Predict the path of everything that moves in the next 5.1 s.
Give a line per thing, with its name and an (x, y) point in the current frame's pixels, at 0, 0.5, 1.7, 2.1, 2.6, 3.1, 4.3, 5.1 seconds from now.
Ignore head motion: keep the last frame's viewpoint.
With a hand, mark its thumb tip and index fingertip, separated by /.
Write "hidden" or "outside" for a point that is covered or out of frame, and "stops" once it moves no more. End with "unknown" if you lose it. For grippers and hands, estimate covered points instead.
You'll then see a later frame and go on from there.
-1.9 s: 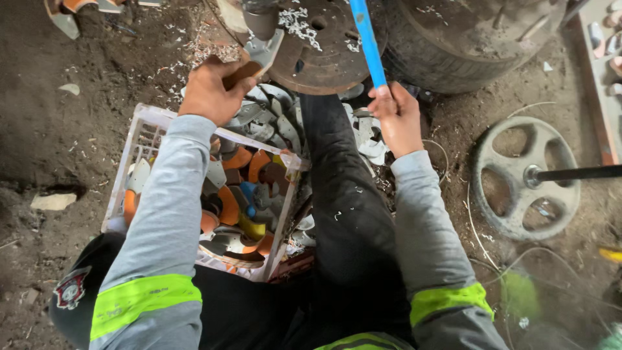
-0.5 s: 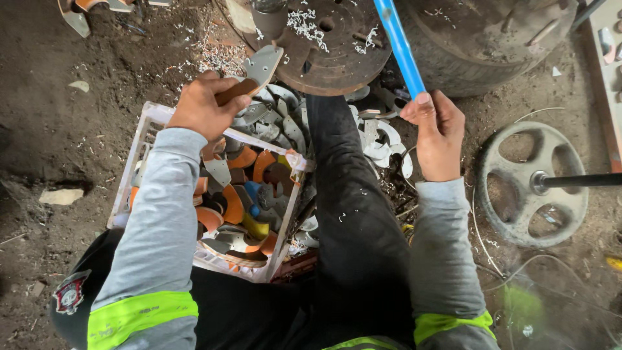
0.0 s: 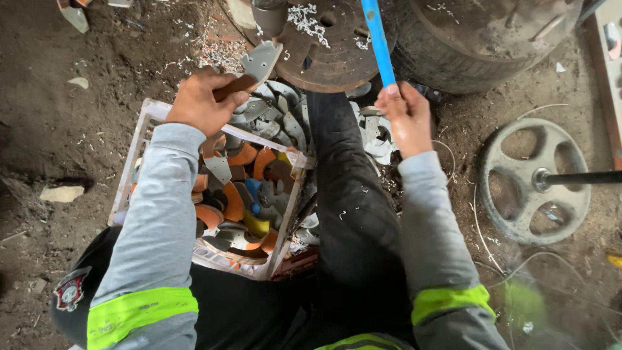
blue drill press lever: (379, 42) (375, 40) (437, 34) (428, 41) (390, 43) (402, 43) (378, 44) (398, 47)
curved brown piece with grey ends: (249, 75) (250, 76) (355, 188) (259, 74) (262, 69) (263, 68) (260, 55) (243, 73)
left hand: (247, 98)/(233, 78) (245, 99)/(231, 80) (329, 176)/(335, 180) (241, 72)/(250, 80) (246, 64)/(254, 73) (247, 63)/(254, 74) (241, 54)/(252, 62) (224, 71)/(232, 80)
right hand: (392, 88)/(387, 95) (383, 84)/(376, 97) (477, 76)/(454, 101) (469, 84)/(444, 107) (413, 98)/(399, 113) (428, 100)/(414, 115) (395, 97)/(387, 99) (422, 97)/(407, 115)

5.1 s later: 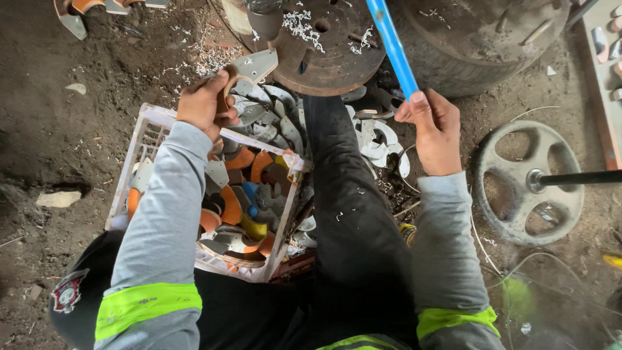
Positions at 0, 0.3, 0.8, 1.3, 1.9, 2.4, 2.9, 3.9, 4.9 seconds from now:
blue drill press lever: (394, 47) (374, 45) (427, 43) (409, 42) (411, 48) (420, 58) (419, 57) (413, 51) (381, 51)
curved brown piece with grey ends: (241, 75) (244, 70) (255, 117) (255, 160) (250, 177) (10, 282) hidden hidden hidden
curved brown piece with grey ends: (216, 167) (216, 167) (216, 167) (216, 167) (216, 167) (216, 167) (216, 167) (297, 106) (273, 64)
left hand: (223, 72)/(230, 82) (223, 71)/(231, 80) (256, 125)/(259, 118) (230, 129)/(247, 151) (255, 169)/(258, 167) (93, 259)/(85, 248) (42, 233)/(17, 215) (287, 136)/(283, 108) (269, 84)/(262, 76)
right hand: (418, 96)/(404, 114) (389, 90)/(379, 102) (463, 77)/(444, 104) (442, 89)/(428, 114) (441, 89)/(427, 114) (444, 86)/(428, 109) (444, 81)/(426, 105) (443, 91)/(426, 115) (400, 98)/(388, 110)

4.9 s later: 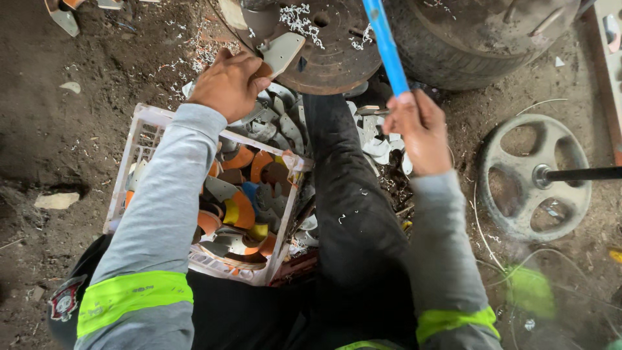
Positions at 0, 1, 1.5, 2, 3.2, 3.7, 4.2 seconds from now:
blue drill press lever: (386, 47) (396, 51) (415, 46) (390, 42) (356, 10) (383, 11) (384, 26)
curved brown piece with grey ends: (272, 61) (271, 63) (268, 57) (262, 54) (255, 60) (254, 63) (243, 81)
left hand: (268, 81)/(261, 73) (266, 79)/(262, 73) (263, 76)/(256, 69) (258, 74)/(247, 70) (251, 78)/(248, 72) (247, 85)/(245, 75) (242, 103)/(235, 98)
right hand: (406, 96)/(393, 108) (404, 98)/(398, 109) (444, 90)/(433, 100) (418, 96)/(402, 112) (390, 96)/(381, 110) (433, 99)/(418, 116) (428, 96)/(412, 118)

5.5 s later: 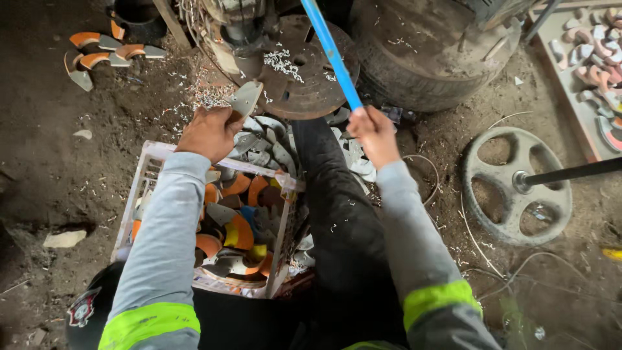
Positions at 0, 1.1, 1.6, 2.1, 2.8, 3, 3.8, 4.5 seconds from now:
blue drill press lever: (331, 53) (360, 47) (348, 54) (358, 55) (344, 62) (335, 58) (348, 57) (358, 54)
curved brown piece with grey ends: (241, 105) (251, 99) (250, 97) (248, 94) (246, 92) (248, 91) (234, 109) (234, 114)
left hand: (239, 123)/(232, 120) (239, 95)/(247, 102) (236, 93)/(243, 100) (234, 90)/(241, 100) (232, 87)/(239, 95) (233, 88)/(240, 96) (219, 105)/(225, 116) (219, 112)/(226, 117)
right hand: (360, 109)/(355, 116) (408, 97)/(397, 120) (390, 110)/(381, 128) (400, 105)/(389, 116) (371, 113)/(366, 127) (363, 112)/(359, 123) (382, 109)/(376, 127) (400, 102)/(394, 111)

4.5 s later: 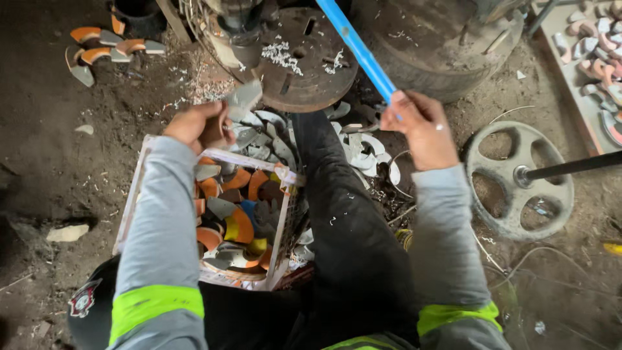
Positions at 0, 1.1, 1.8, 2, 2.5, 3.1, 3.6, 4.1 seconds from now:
blue drill press lever: (357, 49) (356, 44) (360, 49) (359, 53) (373, 69) (359, 53) (362, 45) (362, 43)
curved brown piece with grey ends: (234, 109) (272, 153) (273, 170) (273, 171) hidden hidden hidden hidden
curved orange piece with grey ends: (244, 225) (244, 225) (244, 225) (244, 225) (244, 225) (244, 225) (247, 182) (250, 128)
left hand: (219, 107)/(226, 112) (274, 152)/(277, 129) (281, 149)/(285, 125) (280, 155)/(281, 116) (63, 294)/(46, 268) (186, 217)/(178, 208) (245, 217)/(231, 202) (258, 138)/(250, 117)
right hand: (399, 97)/(393, 106) (404, 96)/(396, 120) (404, 96)/(394, 119) (403, 95)/(392, 117) (404, 97)/(392, 116) (408, 96)/(392, 116) (412, 90)/(388, 103) (417, 89)/(392, 103)

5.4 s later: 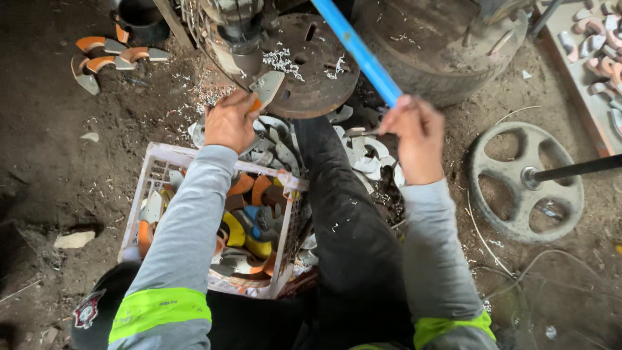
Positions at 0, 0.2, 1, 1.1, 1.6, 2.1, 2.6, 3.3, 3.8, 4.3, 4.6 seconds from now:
blue drill press lever: (358, 51) (364, 48) (362, 48) (346, 54) (368, 50) (352, 59) (344, 59) (337, 57) (367, 54) (346, 61) (346, 61)
curved orange piece with grey ends: (257, 100) (258, 98) (258, 97) (258, 97) (252, 96) (250, 94) (247, 95) (249, 93) (239, 108) stops
left hand: (254, 113)/(257, 95) (255, 114)/(258, 95) (254, 111)/(257, 93) (254, 112)/(257, 95) (250, 109)/(251, 90) (247, 109)/(248, 90) (239, 107)/(247, 89) (245, 108)/(249, 90) (237, 126)/(238, 106) stops
right hand: (403, 100)/(390, 113) (412, 95)/(397, 109) (406, 94)/(396, 107) (381, 101)/(376, 106) (417, 92)/(405, 112) (386, 106)/(376, 121) (378, 101)/(372, 110) (359, 101)/(354, 113) (410, 91)/(396, 110) (371, 105)/(367, 121) (373, 102)/(369, 113)

